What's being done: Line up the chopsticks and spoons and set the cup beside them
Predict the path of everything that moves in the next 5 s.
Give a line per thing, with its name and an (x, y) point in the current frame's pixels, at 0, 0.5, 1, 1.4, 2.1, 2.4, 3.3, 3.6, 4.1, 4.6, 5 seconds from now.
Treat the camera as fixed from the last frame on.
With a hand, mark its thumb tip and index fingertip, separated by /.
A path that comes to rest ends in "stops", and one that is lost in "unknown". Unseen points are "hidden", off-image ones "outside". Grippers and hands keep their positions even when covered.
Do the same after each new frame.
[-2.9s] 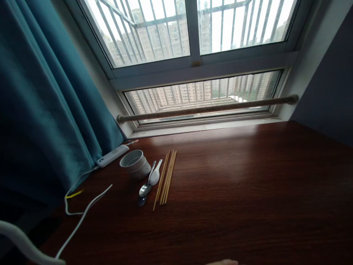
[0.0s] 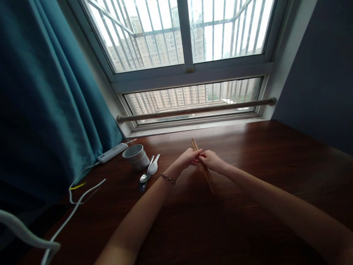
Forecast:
bunch of wooden chopsticks: (203, 164) (232, 168) stops
white ceramic spoon: (154, 166) (154, 166) (154, 166) (154, 166) (154, 166) (154, 166) (191, 160) (205, 158) (213, 163) (217, 164) (217, 165)
round metal spoon: (147, 174) (147, 174) (147, 174) (147, 174) (147, 174) (147, 174) (148, 171) (149, 168) (178, 160) (196, 158) (209, 157)
slim dark metal spoon: (144, 183) (144, 183) (144, 183) (144, 183) (144, 183) (144, 183) (145, 183) (145, 183) (177, 174) (197, 172) (214, 171)
left hand: (202, 150)/(202, 157) (230, 156)/(229, 161) unknown
right hand: (197, 157)/(200, 162) (225, 161)/(227, 166) (227, 164)/(230, 164) (225, 166)/(232, 165) (195, 164)/(193, 166) (168, 162)/(168, 164) unknown

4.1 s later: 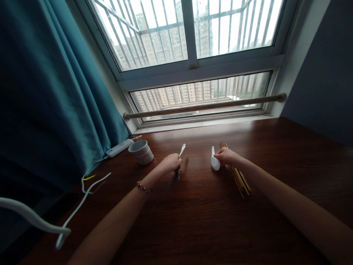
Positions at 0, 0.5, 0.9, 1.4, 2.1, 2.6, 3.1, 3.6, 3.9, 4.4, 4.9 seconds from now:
bunch of wooden chopsticks: (234, 170) (234, 170) (234, 170) (234, 170) (234, 170) (234, 170) (233, 168) (229, 170) (226, 171) (220, 173) (219, 175)
white ceramic spoon: (215, 160) (219, 162) (218, 163) (217, 163) (216, 163) (216, 162) (209, 165) stops
round metal spoon: (180, 156) (197, 155) (211, 154) (210, 154) (208, 156) (204, 163) (204, 165) (204, 167) (204, 167) (198, 170) (195, 174)
slim dark metal spoon: (178, 170) (197, 169) (215, 168) (211, 169) (210, 166) (201, 172) stops
right hand: (212, 156)/(215, 160) (216, 156)/(219, 160) (215, 157)/(220, 160) (215, 159)/(220, 161) (216, 158)/(220, 161) (215, 158)/(220, 161) (224, 153)/(230, 152) (222, 157)/(227, 158) (220, 157)/(225, 159) (216, 160)/(220, 162) (216, 157)/(221, 160)

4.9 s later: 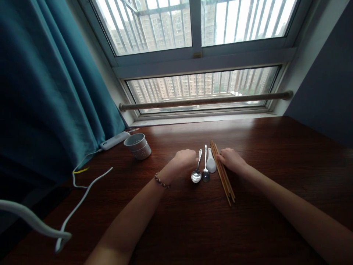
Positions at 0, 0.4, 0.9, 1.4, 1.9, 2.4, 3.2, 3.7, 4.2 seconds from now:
gray cup: (138, 146) (142, 148) (154, 142) (205, 155) (234, 136) (233, 137) (236, 137) stops
left hand: (198, 158)/(191, 157) (153, 136)/(145, 135) (157, 136)/(153, 139) (197, 153)/(197, 160) (187, 145)/(189, 148) (197, 155)/(186, 160) (210, 166)/(196, 173) outside outside/(232, 261)
right hand: (218, 154)/(222, 158) (213, 153)/(216, 154) (210, 155)/(210, 153) (209, 159)/(209, 153) (237, 135)/(236, 135) stops

